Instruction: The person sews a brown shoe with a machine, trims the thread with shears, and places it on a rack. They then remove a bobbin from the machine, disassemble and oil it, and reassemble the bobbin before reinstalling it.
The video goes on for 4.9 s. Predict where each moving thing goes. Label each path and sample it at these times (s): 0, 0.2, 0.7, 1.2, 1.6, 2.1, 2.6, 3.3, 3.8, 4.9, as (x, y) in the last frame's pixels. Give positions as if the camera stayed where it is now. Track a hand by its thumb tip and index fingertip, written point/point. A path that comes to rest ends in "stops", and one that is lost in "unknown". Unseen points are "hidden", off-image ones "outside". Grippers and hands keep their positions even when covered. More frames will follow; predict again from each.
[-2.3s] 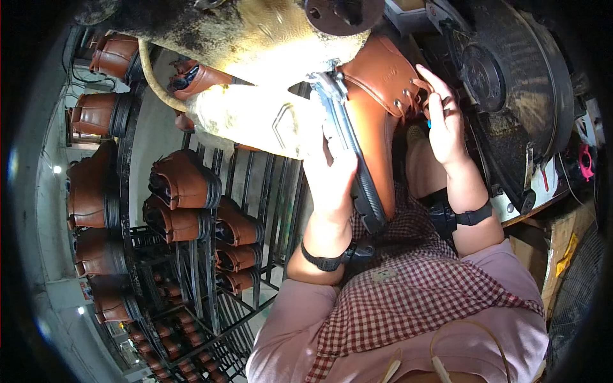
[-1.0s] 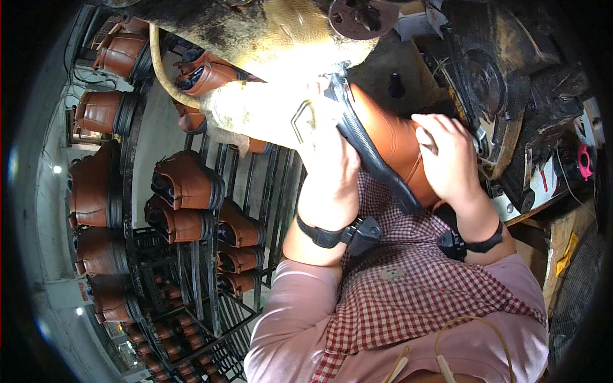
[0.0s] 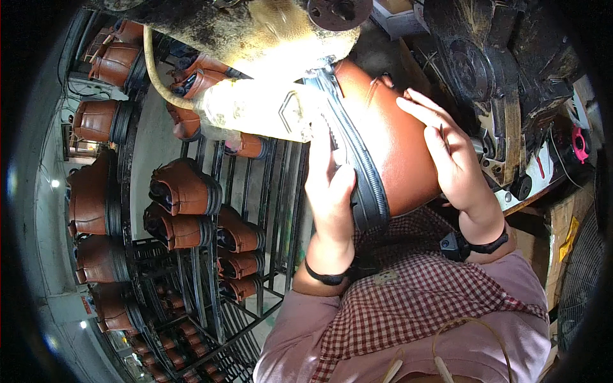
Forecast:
brown leather shoe: (383, 144) (372, 128) (368, 105) (284, 164) (255, 188) (293, 204) (296, 216) (245, 204) stops
brown leather shoe: (247, 146) (247, 146) (247, 146) (247, 146) (247, 146) (247, 146) (247, 146) (247, 146) (236, 135) (290, 167)
small blue thread shears: (443, 134) (436, 138) (422, 147) (387, 160) (354, 172) hidden hidden (372, 180) (380, 170) (410, 142)
left hand: (353, 164)/(322, 120) (331, 138)/(316, 106) (291, 109)/(301, 83) (277, 181)/(260, 145) (292, 204)/(249, 176) (287, 211)/(294, 170) (298, 214)/(303, 190) (258, 210)/(262, 198) (258, 137)/(249, 136) (274, 205)/(244, 177)
right hand: (427, 127)/(408, 106) (420, 135)/(400, 112) (433, 118)/(415, 94) (410, 154)/(409, 149) (326, 176)/(333, 164) (361, 197)/(356, 186) (353, 195)/(348, 192) (366, 187)/(359, 174) (369, 178)/(361, 160) (385, 137)/(379, 136)

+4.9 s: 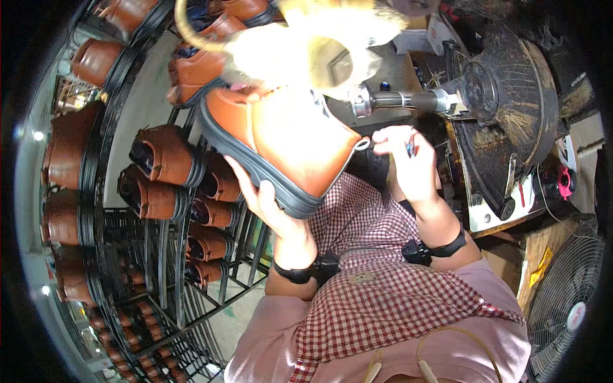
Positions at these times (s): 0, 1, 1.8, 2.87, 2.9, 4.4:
brown leather shoe: (287, 148) (378, 106) (383, 121) (380, 135) (381, 136) (377, 112)
small blue thread shears: (411, 146) (427, 138) (441, 130) hidden hidden hidden
left hand: (267, 182)/(237, 150) (321, 98)/(324, 80) (312, 104)/(329, 97) (375, 180)/(330, 120) (374, 173)/(330, 115) (334, 79)/(360, 78)
right hand: (388, 137)/(381, 136) (394, 139)/(398, 124) (410, 122)/(432, 133) (439, 120)/(431, 110) (435, 121)/(429, 110) (409, 104)/(408, 90)

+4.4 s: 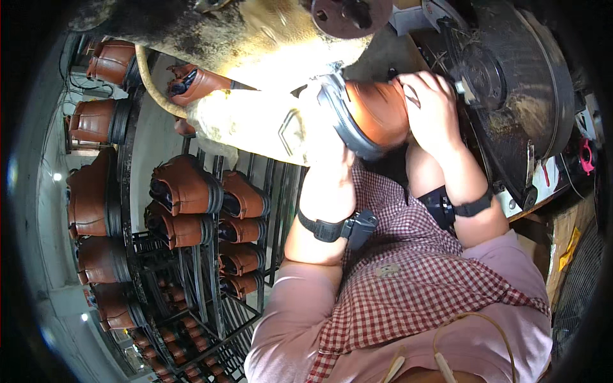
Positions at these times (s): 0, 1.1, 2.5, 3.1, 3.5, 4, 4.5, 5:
brown leather shoe: (372, 115) (389, 166) (291, 159) (308, 196) (249, 160) (244, 161) stops
brown leather shoe: hidden hidden hidden (248, 109) (248, 109) (244, 107) (335, 144) (314, 174)
small blue thread shears: hidden hidden (411, 175) (387, 179) (375, 181) (389, 171) (389, 144) (401, 142)
left hand: (317, 93)/(346, 83) (352, 170)/(331, 118) (292, 178)/(251, 156) (298, 186)/(307, 141) (257, 175)/(276, 157) (270, 86)/(256, 88) (354, 168)/(337, 175) (290, 212)/(275, 176)
right hand: (408, 95)/(404, 80) (442, 129)/(420, 109) (381, 164)/(390, 160) (335, 166)/(327, 153) (372, 188)/(368, 174) (384, 180)/(382, 162) (374, 148)/(375, 152) (391, 135)/(391, 150)

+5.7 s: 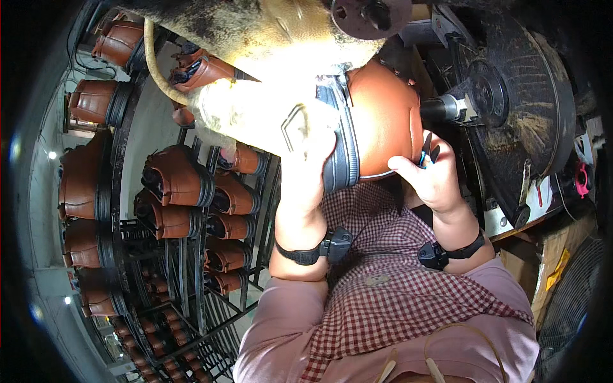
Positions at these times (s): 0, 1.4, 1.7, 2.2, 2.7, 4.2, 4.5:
brown leather shoe: (369, 124) (385, 156) (379, 136) (376, 114) (371, 102) (402, 199) (429, 162)
small blue thread shears: (425, 153) (452, 113) hidden hidden hidden hidden hidden
left hand: (331, 139)/(312, 108) (378, 228)/(329, 162) (354, 192)/(324, 138) (349, 155)/(344, 127) (321, 99)/(332, 74) (341, 177)/(319, 126) (324, 139)/(311, 97)
right hand: (388, 161)/(392, 142) (426, 107)/(417, 107) (437, 123)/(432, 108) (410, 98)/(398, 72) (411, 91)/(406, 72) (432, 152)/(418, 124) (420, 155)/(407, 121)

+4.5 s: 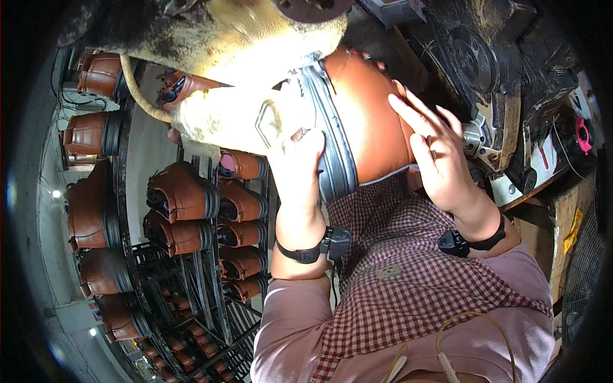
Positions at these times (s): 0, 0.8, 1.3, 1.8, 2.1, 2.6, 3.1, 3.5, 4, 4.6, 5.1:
brown leather shoe: (364, 124) (349, 122) (257, 168) (295, 174) (307, 161) (249, 136) stops
brown leather shoe: hidden hidden hidden (244, 96) (244, 96) (244, 96) (274, 113) (310, 134) (347, 194) (357, 115) (359, 108)
small blue thread shears: hidden (424, 156) (343, 171) (355, 163) (360, 159) (368, 154) (393, 160) (400, 130) (409, 106) (421, 70) (422, 130)
left hand: (316, 132)/(298, 94) (313, 110)/(292, 76) (295, 184)/(249, 160) (294, 168)/(311, 136) (299, 158)/(311, 132) (261, 146)/(271, 131) (258, 76)/(242, 75) (314, 109)/(312, 123) (330, 212)/(332, 177) (310, 131)/(300, 104) (311, 124)/(311, 99)
right hand: (415, 134)/(396, 101) (430, 146)/(419, 125) (324, 169)/(326, 160) (355, 167)/(355, 164) (363, 162)/(358, 152) (366, 159)/(359, 140) (383, 171)/(377, 143) (383, 143)/(383, 141) (392, 171)/(384, 159) (400, 62)/(389, 75) (387, 145)/(387, 124)

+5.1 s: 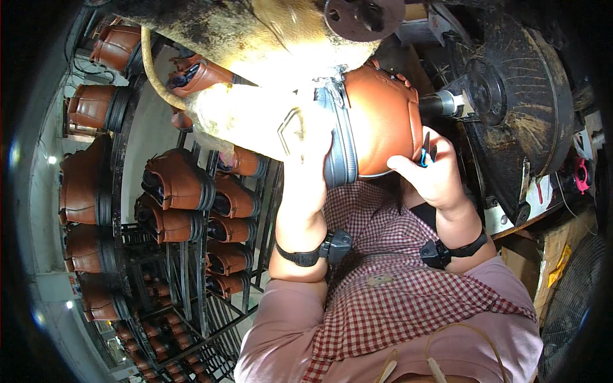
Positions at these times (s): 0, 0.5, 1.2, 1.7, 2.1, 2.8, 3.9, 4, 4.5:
brown leather shoe: (369, 123) (372, 120) (372, 124) (383, 162) (379, 150) (370, 117) (388, 176) (396, 174) (387, 165)
small blue thread shears: (425, 151) (426, 144) (434, 132) (447, 129) hidden hidden (428, 157) (429, 158) hidden
left hand: (320, 130)/(322, 106) (314, 121)/(308, 95) (310, 130)/(308, 108) (371, 199)/(326, 145) (360, 195)/(320, 133) (344, 148)/(322, 92) (335, 130)/(322, 96) (340, 132)/(326, 95) (344, 178)/(323, 131)
right hand: (390, 161)/(393, 141) (389, 155)/(393, 135) (398, 134)/(412, 133) (410, 122)/(422, 132) (438, 115)/(427, 105) (409, 91)/(397, 65) (421, 158)/(415, 130) (422, 156)/(416, 130) (442, 147)/(417, 129)

